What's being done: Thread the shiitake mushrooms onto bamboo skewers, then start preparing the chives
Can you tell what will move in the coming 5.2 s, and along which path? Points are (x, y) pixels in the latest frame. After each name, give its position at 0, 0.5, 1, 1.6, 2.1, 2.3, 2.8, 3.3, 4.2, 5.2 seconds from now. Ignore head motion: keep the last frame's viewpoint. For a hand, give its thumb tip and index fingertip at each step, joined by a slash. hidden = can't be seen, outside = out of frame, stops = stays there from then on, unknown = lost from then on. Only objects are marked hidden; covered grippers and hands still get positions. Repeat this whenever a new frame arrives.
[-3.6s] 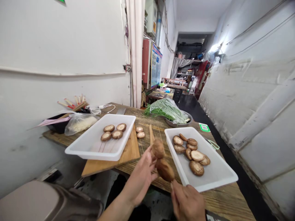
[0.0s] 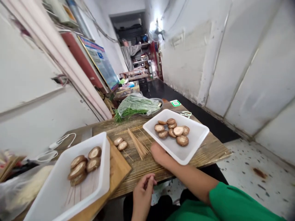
large shiitake mushroom: (178, 131) (178, 131) (178, 131) (178, 131) (178, 131) (178, 131) (178, 130) (168, 124) (133, 163) (143, 161)
bamboo skewer: hidden (135, 138) (157, 131) (217, 127) (211, 136) (208, 140) (216, 141) (206, 147) (164, 180) (164, 163)
left hand: (155, 177)/(156, 176) (148, 161)/(146, 158) (153, 158)/(148, 154) (191, 146)/(192, 139) unknown
right hand: (147, 146)/(148, 144) (149, 172)/(148, 169) (162, 165)/(161, 163) (227, 129)/(222, 124) (233, 126)/(228, 129) (223, 145)/(216, 139) (229, 149)/(222, 145) (219, 159)/(212, 160) (185, 195)/(175, 193) (175, 177)/(169, 171)

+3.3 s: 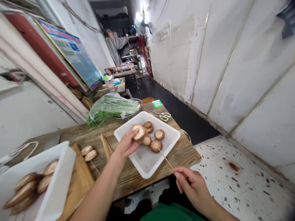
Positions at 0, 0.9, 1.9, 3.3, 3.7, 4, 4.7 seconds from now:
large shiitake mushroom: (139, 132) (88, 185) (103, 179) (104, 186) (103, 183) (103, 184) (105, 181)
bamboo skewer: (168, 161) (112, 209) (121, 183) (110, 210) stops
left hand: (141, 130)/(143, 129) (79, 190)/(80, 177) (91, 172)/(99, 176) (86, 182)/(97, 173) (90, 182)/(94, 172) (88, 180)/(95, 170) (85, 177)/(95, 172)
right hand: (177, 176)/(171, 176) outside (127, 202)/(126, 191) outside/(117, 217) outside/(116, 218) stops

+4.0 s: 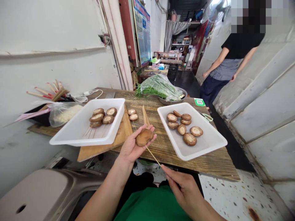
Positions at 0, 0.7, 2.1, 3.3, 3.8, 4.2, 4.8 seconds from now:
large shiitake mushroom: (144, 138) (147, 137) (151, 137) (145, 141) (156, 148) (157, 139) (132, 134)
bamboo skewer: (155, 159) (157, 158) (156, 154) (151, 157) (155, 160) (157, 147) (139, 148)
left hand: (143, 129)/(146, 125) (141, 125)/(149, 126) (144, 124)/(155, 126) (135, 127)/(148, 125) (153, 134)/(157, 134) (156, 134)/(161, 130) (132, 130)/(136, 125)
right hand: (169, 179)/(159, 166) (169, 178)/(160, 165) (163, 166)/(155, 156) (162, 174)/(155, 163) (162, 169)/(153, 162) (163, 156)/(158, 155) (156, 160)/(150, 168)

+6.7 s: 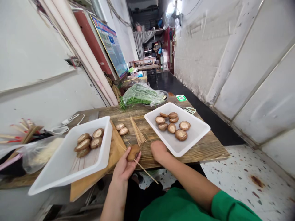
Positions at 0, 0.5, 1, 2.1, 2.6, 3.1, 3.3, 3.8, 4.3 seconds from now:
large shiitake mushroom: (133, 152) (138, 148) (139, 144) (197, 119) (203, 122) (172, 137) (155, 152) (151, 166) (154, 163)
small dark shiitake mushroom: (171, 128) (171, 128) (171, 128) hidden (170, 127) (142, 123) (138, 130) (139, 141) (139, 141)
bamboo skewer: (141, 166) (144, 160) (144, 156) (208, 134) (211, 138) (181, 150) (165, 162) (159, 174) (161, 172)
bamboo skewer: hidden (154, 136) (154, 141) (153, 148) stops
left hand: (131, 149)/(132, 147) (136, 144)/(138, 142) (138, 142)/(138, 140) unknown
right hand: (149, 151)/(151, 147) (155, 151)/(157, 147) (164, 154)/(161, 151) (212, 136)/(204, 138) (214, 139)/(208, 143) (187, 157)/(182, 159) (171, 169)/(168, 172) (169, 184)/(163, 181) (172, 185)/(162, 177)

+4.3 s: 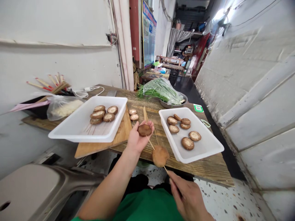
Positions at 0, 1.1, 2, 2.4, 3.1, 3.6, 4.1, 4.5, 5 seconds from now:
large shiitake mushroom: (160, 156) (161, 157) (161, 157) (162, 156) (163, 157) (163, 154) (162, 151) stops
small dark shiitake mushroom: (144, 130) (145, 130) (148, 130) (150, 132) (152, 134) stops
bamboo skewer: (165, 167) (165, 169) (165, 167) (165, 166) (166, 167) (166, 164) (165, 161) stops
left hand: (139, 122)/(145, 121) (137, 124)/(143, 121) (139, 123)/(148, 121) (142, 125)/(151, 123) (143, 127)/(153, 124) (145, 127)/(154, 126) (145, 127)/(155, 125) (150, 129)/(156, 123) (162, 140)/(164, 137)
right hand: (172, 184)/(166, 171) (174, 186)/(167, 171) (175, 185)/(167, 169) (175, 186)/(167, 173) (177, 187)/(168, 169) (176, 183)/(167, 166) (174, 177)/(167, 162) (171, 175)/(164, 162) (167, 170)/(161, 163)

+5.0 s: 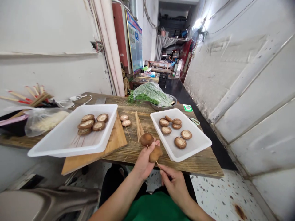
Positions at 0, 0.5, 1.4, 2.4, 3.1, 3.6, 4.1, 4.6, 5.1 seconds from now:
large shiitake mushroom: (155, 153) (159, 154) (155, 157) (143, 146) (133, 143) (132, 143) (136, 142) (140, 147) (129, 152)
small dark shiitake mushroom: (147, 139) (148, 139) (147, 142) (136, 134) (126, 130) (124, 131) (131, 129) (134, 129) (122, 130)
bamboo skewer: (158, 164) (158, 166) (158, 168) (143, 156) (135, 165) (134, 164) (137, 169) (142, 178) (128, 185)
bamboo skewer: (151, 143) (151, 143) (151, 143) (151, 143) (151, 144) (151, 145) (147, 148) (147, 159) (153, 150)
left hand: (155, 143)/(157, 139) (158, 145)/(162, 142) (146, 137)/(150, 137) (139, 139)/(144, 137) (130, 135)/(134, 134) (129, 135)/(131, 133) (133, 134)/(138, 133) (137, 136)/(141, 134) (125, 140)/(132, 136)
right hand: (162, 171)/(156, 166) (162, 174)/(155, 166) (162, 176)/(155, 166) (147, 163)/(141, 157) unknown

